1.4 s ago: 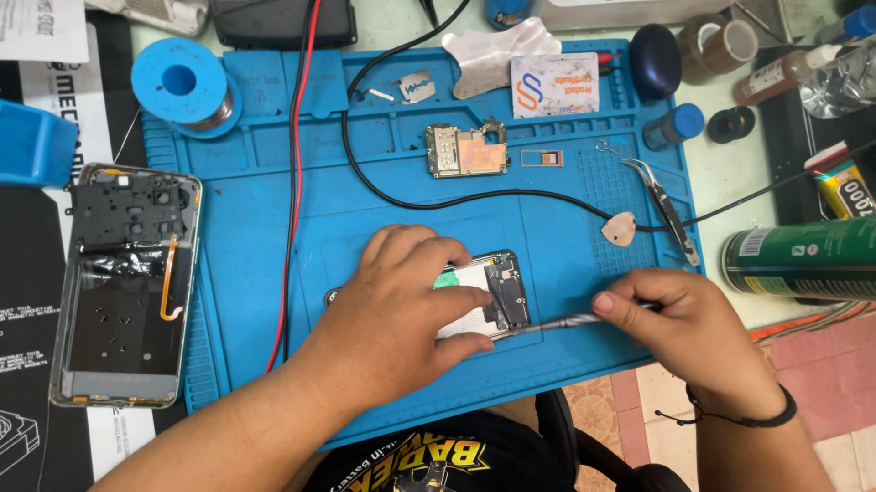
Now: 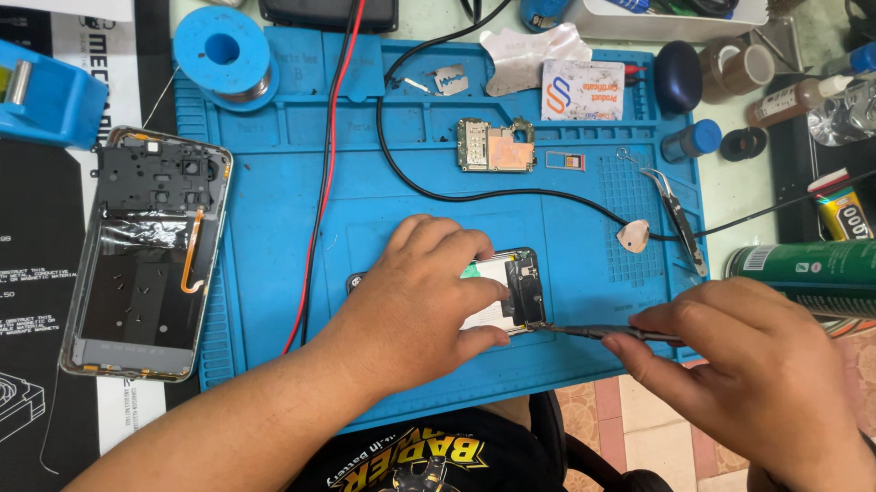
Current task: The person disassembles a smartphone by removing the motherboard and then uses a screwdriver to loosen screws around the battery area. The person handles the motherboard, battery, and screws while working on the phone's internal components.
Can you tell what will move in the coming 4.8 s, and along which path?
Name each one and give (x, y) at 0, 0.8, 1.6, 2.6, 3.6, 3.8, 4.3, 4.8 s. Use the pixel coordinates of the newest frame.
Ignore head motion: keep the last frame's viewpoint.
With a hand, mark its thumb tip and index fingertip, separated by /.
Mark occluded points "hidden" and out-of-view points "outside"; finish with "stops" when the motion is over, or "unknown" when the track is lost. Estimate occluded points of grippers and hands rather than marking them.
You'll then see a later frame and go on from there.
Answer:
silver precision screwdriver: (623, 333) (617, 337) (578, 320) (605, 292) stops
black phone loudspeaker module: (528, 298) (528, 298) (528, 298) (514, 304) (526, 294) (563, 300) (520, 341) (490, 342)
left hand: (500, 351)/(499, 301) (496, 349)/(502, 298) (504, 326)/(516, 287) (470, 354)/(505, 239) (475, 353)/(483, 276) (480, 354)/(487, 271) (484, 358)/(503, 311) (447, 377)/(446, 334)
right hand: (621, 344)/(654, 332) (654, 363)/(641, 335) (596, 318)/(592, 316) (498, 314)/(513, 297) (537, 309)/(549, 320) (580, 309)/(577, 307) (535, 333)/(512, 319) (518, 357)/(510, 336)

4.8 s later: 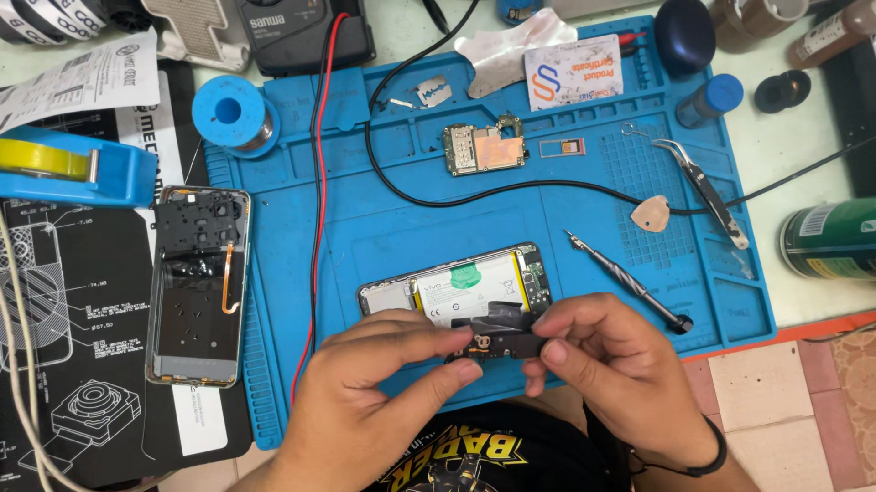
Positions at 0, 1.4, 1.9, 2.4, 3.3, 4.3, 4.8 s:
opened smartphone body with battery: (456, 291) (456, 291) (456, 291) (462, 302) (477, 302) (475, 329) (484, 341)
black phone loudspeaker module: (500, 339) (211, 364) (194, 370) stops
left hand: (470, 376)/(464, 334) (227, 380)/(217, 337) (235, 434)/(166, 369) (469, 379)/(448, 279) (459, 312)/(457, 298) (444, 346)/(450, 307) (448, 360)/(461, 323)
right hand: (554, 352)/(544, 332) (600, 348)/(587, 327) (614, 337)/(610, 307) (548, 341)/(568, 295) (519, 330)/(521, 275) (507, 356)/(499, 310) (514, 366)/(509, 318)

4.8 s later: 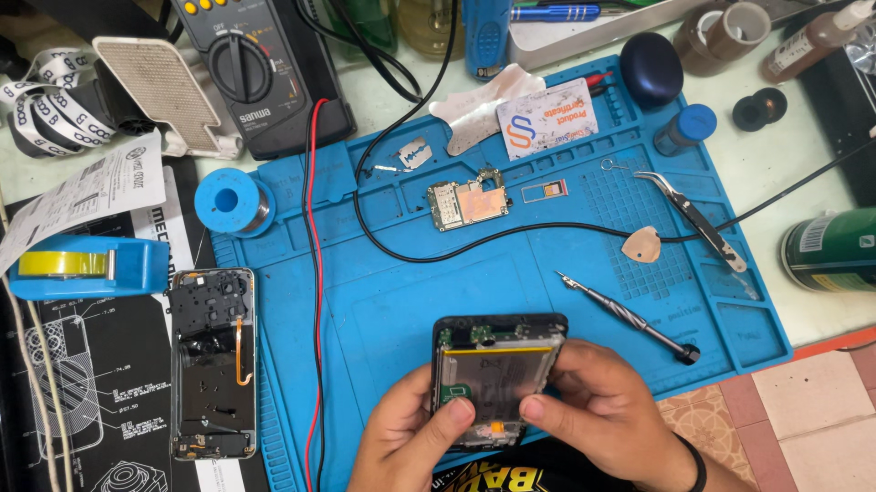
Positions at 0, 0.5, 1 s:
opened smartphone body with battery: (495, 381) (489, 363) (498, 363)
left hand: (464, 402)/(474, 361) (476, 389)/(483, 340) (499, 387)/(504, 330)
right hand: (530, 402)/(520, 354) (491, 344)/(503, 328) (496, 336)/(499, 319)

